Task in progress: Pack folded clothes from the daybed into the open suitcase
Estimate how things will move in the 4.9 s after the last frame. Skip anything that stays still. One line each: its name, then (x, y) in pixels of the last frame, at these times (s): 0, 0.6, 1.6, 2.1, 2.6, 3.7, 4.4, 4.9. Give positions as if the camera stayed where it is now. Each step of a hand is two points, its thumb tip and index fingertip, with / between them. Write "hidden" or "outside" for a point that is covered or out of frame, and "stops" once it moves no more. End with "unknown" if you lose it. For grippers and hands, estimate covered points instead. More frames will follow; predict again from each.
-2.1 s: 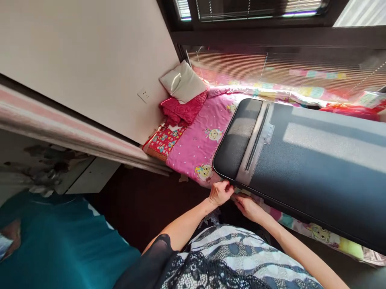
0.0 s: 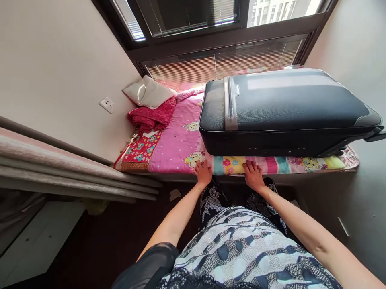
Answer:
large dark suitcase: (285, 112) (285, 112) (279, 111) (278, 112) (278, 115) (260, 133) (256, 125) (279, 113)
left hand: (208, 168)/(206, 161) (222, 141)/(221, 141) (222, 140)/(223, 144) (200, 137)/(202, 142) (196, 124)/(198, 126) (205, 85)/(205, 89) (218, 81)/(221, 83) (242, 104)/(238, 96)
right hand: (247, 175)/(243, 164) (226, 141)/(228, 143) (230, 140)/(230, 143) stops

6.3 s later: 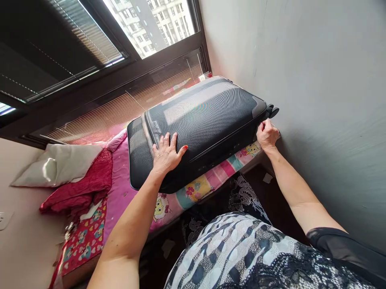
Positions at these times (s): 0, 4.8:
large dark suitcase: (198, 130) (185, 135)
left hand: (183, 145)/(175, 134) (195, 159)/(183, 140)

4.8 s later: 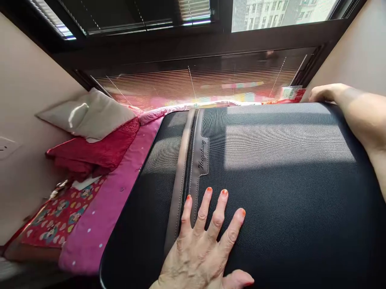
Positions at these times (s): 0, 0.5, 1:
large dark suitcase: (247, 193) (251, 192) (271, 188)
left hand: (249, 275)/(243, 210) (250, 275)/(245, 212) (251, 252)/(245, 200)

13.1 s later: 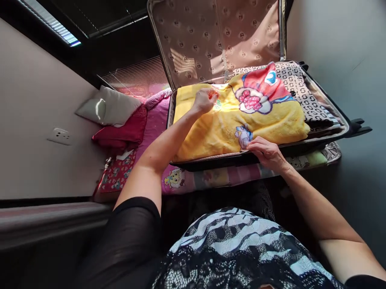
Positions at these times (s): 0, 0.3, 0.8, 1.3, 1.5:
left hand: (218, 92)/(217, 95) (225, 143)/(228, 144) (232, 154)/(235, 151) (234, 152)/(235, 153) (235, 152)/(238, 152)

